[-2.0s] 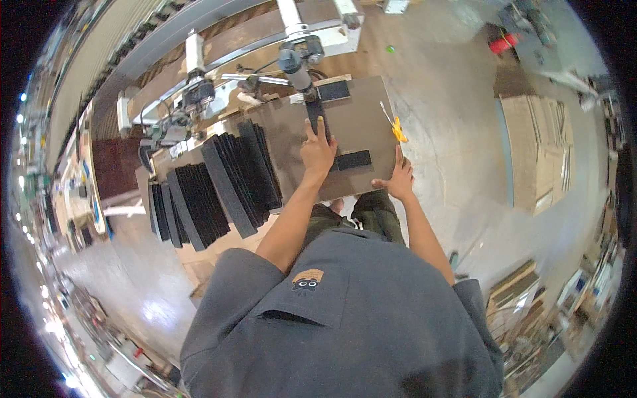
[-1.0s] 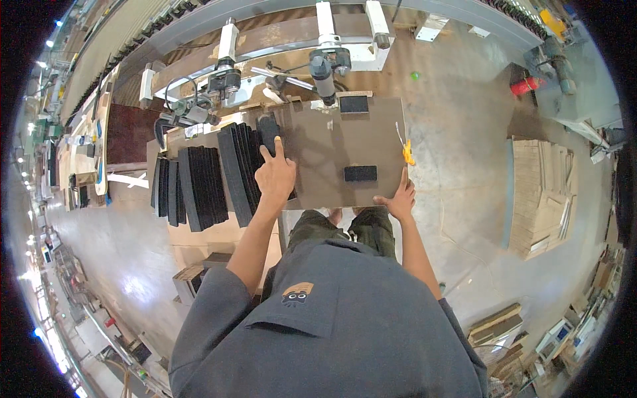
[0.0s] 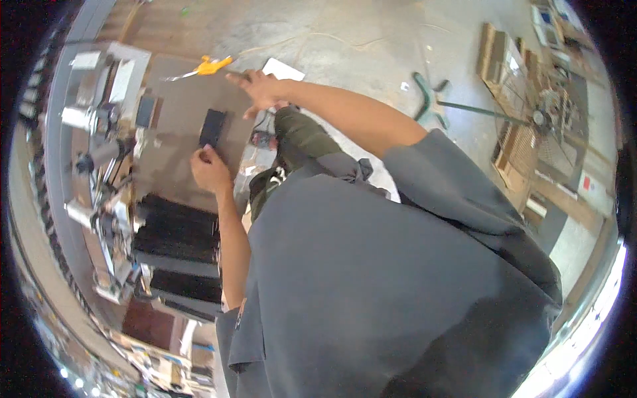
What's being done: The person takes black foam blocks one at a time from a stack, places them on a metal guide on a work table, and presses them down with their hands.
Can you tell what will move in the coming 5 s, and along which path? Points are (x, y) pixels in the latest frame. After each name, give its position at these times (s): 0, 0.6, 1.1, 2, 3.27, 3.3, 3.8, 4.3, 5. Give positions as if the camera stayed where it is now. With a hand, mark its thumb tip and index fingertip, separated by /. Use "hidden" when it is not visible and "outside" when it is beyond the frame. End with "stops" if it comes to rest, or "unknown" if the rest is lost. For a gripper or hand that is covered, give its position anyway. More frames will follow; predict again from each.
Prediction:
left hand: (208, 145)/(202, 151) (199, 151)/(195, 152) (205, 149)/(198, 152) (206, 150)/(199, 151) (209, 153)/(202, 154) (209, 152)/(202, 153) (169, 257)/(163, 272) (181, 251)/(176, 270) (202, 235)/(194, 244)
right hand: (247, 123)/(227, 76) (249, 122)/(228, 77) (250, 124)/(229, 79) (249, 124)/(230, 77) (254, 123)/(233, 77) (254, 123)/(234, 75) (258, 123)/(237, 78) (258, 120)/(237, 76) (265, 104)/(243, 60)

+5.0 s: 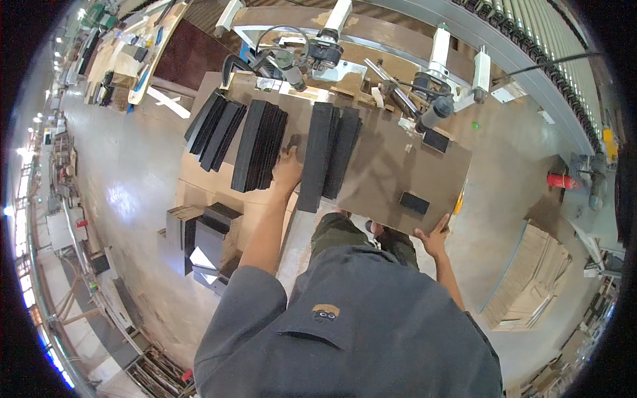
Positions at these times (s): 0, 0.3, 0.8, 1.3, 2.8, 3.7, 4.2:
black foam strip: (249, 144) (249, 144) (247, 117) (401, 157) stops
left hand: (305, 162)/(293, 149) (289, 148)/(280, 137) (255, 145)/(234, 127) (398, 177)/(388, 157) (404, 170)/(410, 153) stops

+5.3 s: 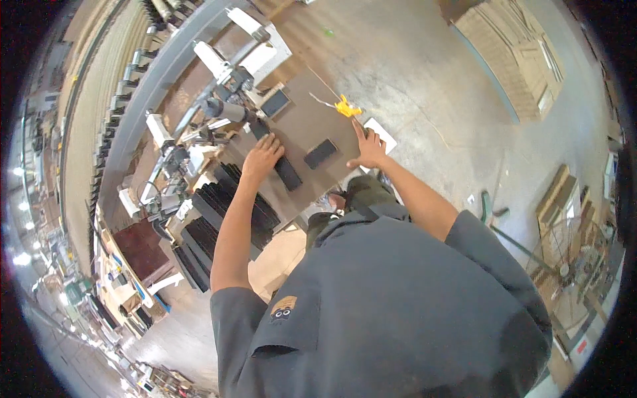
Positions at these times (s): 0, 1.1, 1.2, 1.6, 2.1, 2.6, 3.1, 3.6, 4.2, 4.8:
black foam strip: (276, 157) (282, 148) (281, 149) stops
left hand: (270, 154)/(279, 143) (303, 172)/(282, 161) (305, 174)/(285, 161) (304, 176)/(293, 163) (300, 175)/(290, 164) (300, 174)/(291, 161) (303, 173)/(292, 161) (304, 174)/(292, 162) (302, 170)/(290, 158) (297, 171)/(287, 159)
right hand: (348, 167)/(355, 120) (348, 169)/(356, 122) (347, 171)/(353, 124) (347, 172)/(354, 124) (342, 171)/(350, 123) (343, 169)/(350, 122) (345, 168)/(351, 120) (344, 168)/(351, 121) (349, 158)/(356, 115) (336, 165)/(343, 122)

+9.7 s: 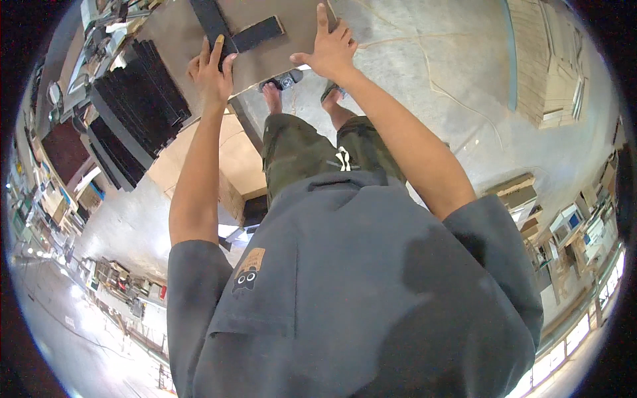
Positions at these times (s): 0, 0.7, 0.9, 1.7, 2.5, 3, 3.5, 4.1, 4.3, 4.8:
black foam strip: (213, 23) (213, 22) (214, 15) (220, 13) (214, 6) (207, 11) (210, 10) (176, 31) (145, 64) (141, 84)
left hand: (235, 53)/(223, 37) (233, 51)/(223, 35) (236, 52)/(226, 35) (248, 54)/(237, 37) (240, 48)/(228, 31) (230, 46)/(215, 32) (231, 26)/(215, 11) (201, 53)/(181, 40) (175, 76)/(154, 67) (104, 155)/(91, 163)
right hand: (296, 56)/(327, 3) (297, 51)/outside (293, 55)/(324, 4) (308, 61)/(338, 9) (299, 52)/outside (294, 56)/(324, 0) (298, 57)/(329, 2) (302, 58)/(333, 3) (307, 57)/(337, 2) (317, 54)/(342, 0)

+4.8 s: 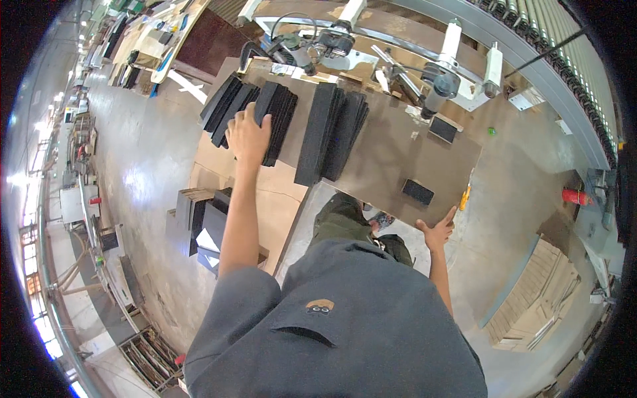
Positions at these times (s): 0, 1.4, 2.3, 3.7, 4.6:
black foam strip: (259, 117) (412, 143) (411, 147) (407, 154) (421, 161)
left hand: (267, 117)/(251, 103) (409, 163)/(409, 144) (411, 164)/(411, 144) (394, 150)/(414, 150) (402, 168)/(409, 150)
right hand: (418, 222)/(457, 207) (407, 220)/(448, 207) stops

